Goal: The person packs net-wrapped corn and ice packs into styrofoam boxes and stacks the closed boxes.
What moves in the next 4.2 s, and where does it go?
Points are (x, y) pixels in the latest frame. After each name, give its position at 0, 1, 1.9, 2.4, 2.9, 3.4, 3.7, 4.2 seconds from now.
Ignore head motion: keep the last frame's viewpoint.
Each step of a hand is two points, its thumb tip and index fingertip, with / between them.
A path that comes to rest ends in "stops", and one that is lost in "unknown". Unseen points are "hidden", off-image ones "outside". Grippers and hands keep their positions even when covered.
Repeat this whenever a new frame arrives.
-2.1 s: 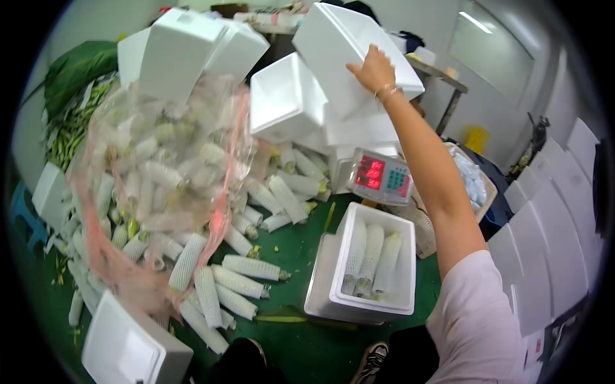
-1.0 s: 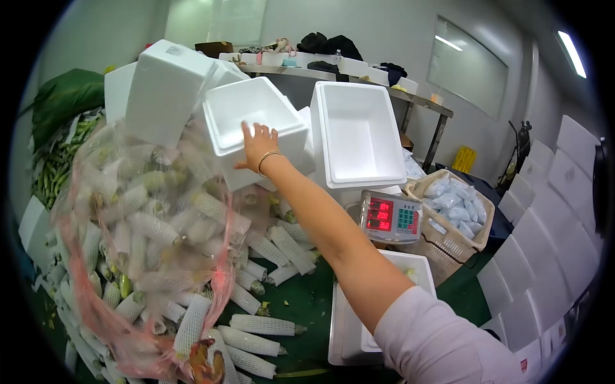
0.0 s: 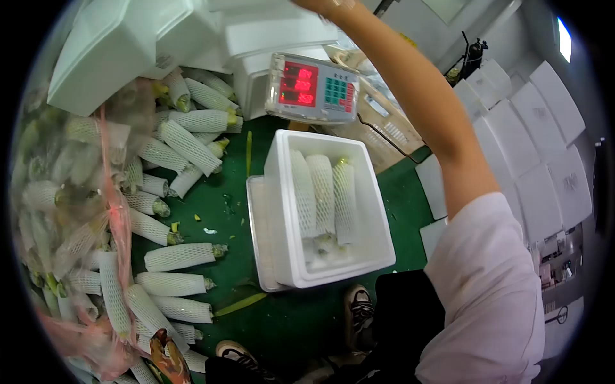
pink translucent plastic sheet: (82, 230) (62, 254) (32, 263) (29, 174) (29, 149) hidden hidden (32, 163)

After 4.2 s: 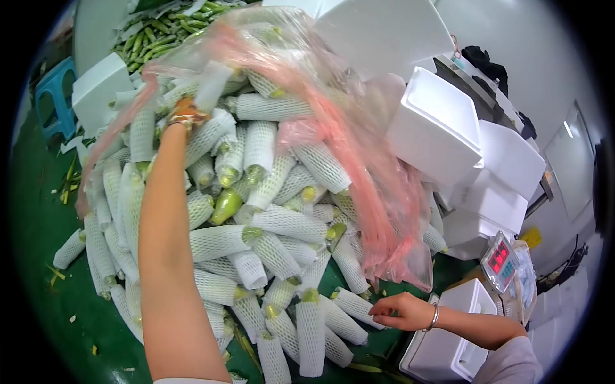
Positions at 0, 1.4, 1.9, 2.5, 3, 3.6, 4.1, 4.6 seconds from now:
net-wrapped corn cob: (211, 86) (353, 321) (355, 350) (380, 314) (512, 356) (467, 362) (475, 365) (475, 365)
net-wrapped corn cob: (207, 137) (206, 139) (302, 309) (351, 271) hidden hidden hidden hidden
net-wrapped corn cob: (186, 219) (186, 219) (186, 219) (194, 212) (353, 303) (524, 337) (494, 344) (473, 352)
left hand: (205, 118)/(195, 103) (192, 164)/(182, 139) (325, 337)/(312, 311) (199, 222)/(186, 199) (296, 256)/(290, 231) (521, 350)/(530, 327) (509, 333)/(503, 326) (483, 359)/(485, 342)
right hand: (378, 320)/(374, 314) (346, 352)/(348, 330) (353, 364)/(333, 345) (371, 328)/(369, 315) (507, 377)/(518, 359) (463, 370)/(466, 354) (506, 375)/(522, 354) (519, 327)/(522, 321)

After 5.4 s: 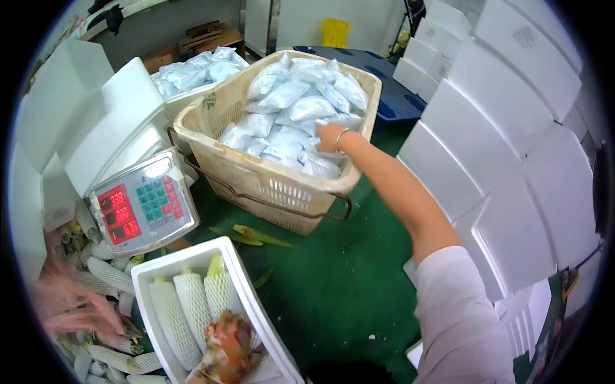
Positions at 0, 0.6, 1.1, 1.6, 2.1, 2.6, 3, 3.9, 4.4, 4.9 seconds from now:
net-wrapped corn cob: (235, 350) (228, 362) (224, 370) (229, 362) (230, 374) (230, 374) (230, 374) hidden hidden hidden
white and blue ice pack: hidden hidden (290, 145) (327, 120) (172, 336) (196, 363) (205, 366) hidden hidden hidden
left hand: (258, 352)/(242, 322) (260, 356)/(249, 336) (263, 357)/(254, 336) outside unknown
right hand: (316, 151)/(322, 140) (304, 147)/(303, 129) (288, 172)/(270, 163) (342, 152)/(342, 121) (193, 354)/(188, 337) (199, 371)/(178, 344) outside unknown

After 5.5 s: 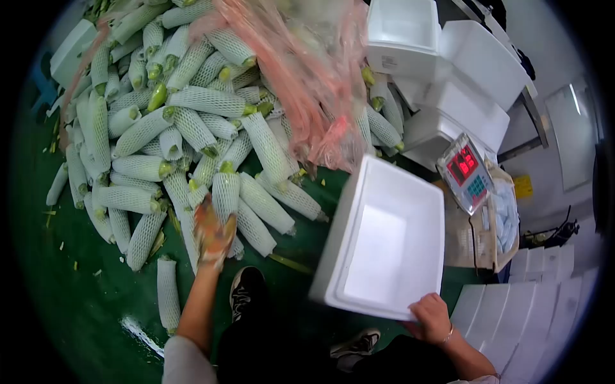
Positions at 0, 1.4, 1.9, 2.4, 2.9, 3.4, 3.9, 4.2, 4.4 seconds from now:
net-wrapped corn cob: (266, 204) (266, 197) (450, 258) (410, 262) hidden hidden hidden hidden hidden
pair of net-wrapped corn cobs: (252, 228) (240, 221) (419, 247) (394, 254) hidden hidden hidden hidden hidden
net-wrapped corn cob: (290, 197) (290, 197) (290, 197) (290, 197) (282, 198) (254, 216) stops
net-wrapped corn cob: hidden (240, 151) (240, 151) (240, 151) (240, 151) (239, 149) (218, 195) (221, 220) (221, 220)
net-wrapped corn cob: (168, 295) (168, 295) (168, 295) (168, 295) (165, 274) (168, 242) hidden hidden hidden
left hand: (229, 218)/(205, 197) (242, 237)/(237, 224) (424, 253)/(421, 241) (347, 255)/(345, 231) (177, 293)/(154, 285) (171, 262)/(152, 248) (179, 126)/(171, 130) (182, 138)/(171, 134) (176, 130)/(165, 122)
right hand: (409, 319)/(413, 307) (260, 195)/(259, 189) (459, 249)/(447, 240) (414, 276)/(427, 257) (267, 205)/(281, 187) (230, 150)/(239, 157) (232, 223)/(239, 200) (213, 135)/(221, 122) (216, 137)/(226, 127)

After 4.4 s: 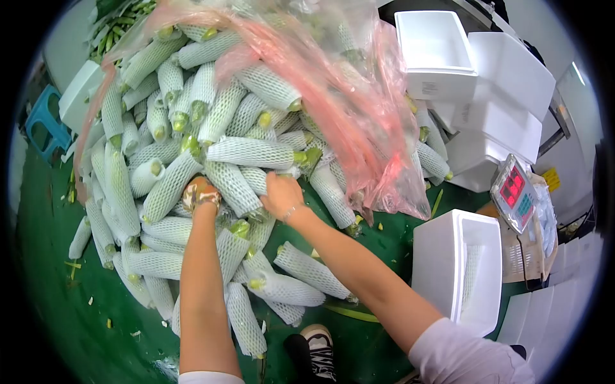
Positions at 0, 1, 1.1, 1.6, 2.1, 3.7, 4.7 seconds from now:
net-wrapped corn cob: (312, 272) (312, 272) (312, 272) (337, 271) (463, 266) hidden (473, 266)
net-wrapped corn cob: (258, 180) (360, 271) (342, 275) (360, 264) (511, 305) hidden (480, 270)
net-wrapped corn cob: (286, 289) (286, 289) (290, 281) (299, 285) (453, 285) hidden (460, 267)
net-wrapped corn cob: (171, 185) (191, 258) (191, 280) (191, 280) (191, 280) (191, 280) hidden
net-wrapped corn cob: hidden hidden hidden hidden hidden (322, 266) (545, 318)
net-wrapped corn cob: hidden hidden hidden hidden hidden (266, 214) (460, 348)
left hand: (213, 185)/(198, 177) (232, 287)/(201, 272) (299, 293)/(269, 279) (303, 287)/(299, 279) (436, 295)/(437, 273) (280, 224)/(267, 211) (474, 372)/(486, 336)
right hand: (265, 195)/(275, 182) (353, 282)/(366, 259) (335, 283)/(342, 264) (355, 257)/(352, 255) (508, 327)/(515, 282) (320, 288)/(330, 264) (550, 337)/(554, 318)

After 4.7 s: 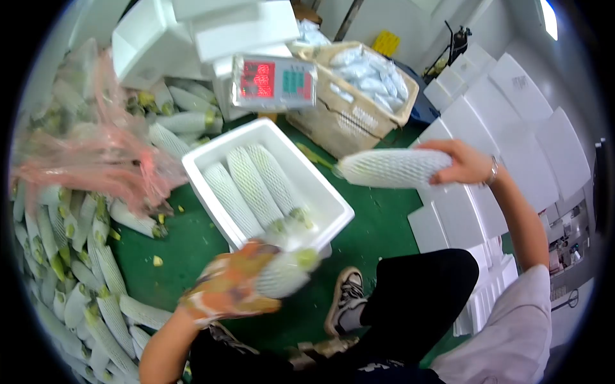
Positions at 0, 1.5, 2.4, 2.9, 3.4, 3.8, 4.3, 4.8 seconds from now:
white styrofoam box: (267, 192) (267, 192) (262, 198) (250, 199) (251, 214) (265, 203) stops
net-wrapped corn cob: (394, 168) (294, 228) (272, 230) (271, 237) (269, 245) (288, 219) (277, 233) (277, 233)
net-wrapped corn cob: (283, 274) (285, 255) (285, 255) (285, 255) (285, 255) (285, 255) (285, 255) hidden
white and blue ice pack: hidden hidden hidden (369, 119) (376, 101) (352, 91) (256, 203) (256, 203)
left hand: (277, 309)/(271, 256) (250, 267)/(245, 253) (298, 231)/(291, 192) (302, 225)/(283, 201) (305, 221)/(293, 192) (316, 222)/(303, 188) (200, 257)/(187, 239) (179, 255)/(177, 252)
right hand: (433, 185)/(418, 157) (351, 226)/(325, 199) (388, 109)/(389, 92) (374, 125)/(364, 120) (385, 110)/(381, 99) (369, 111)/(357, 91) (246, 186)/(240, 161) (271, 247)/(275, 216)

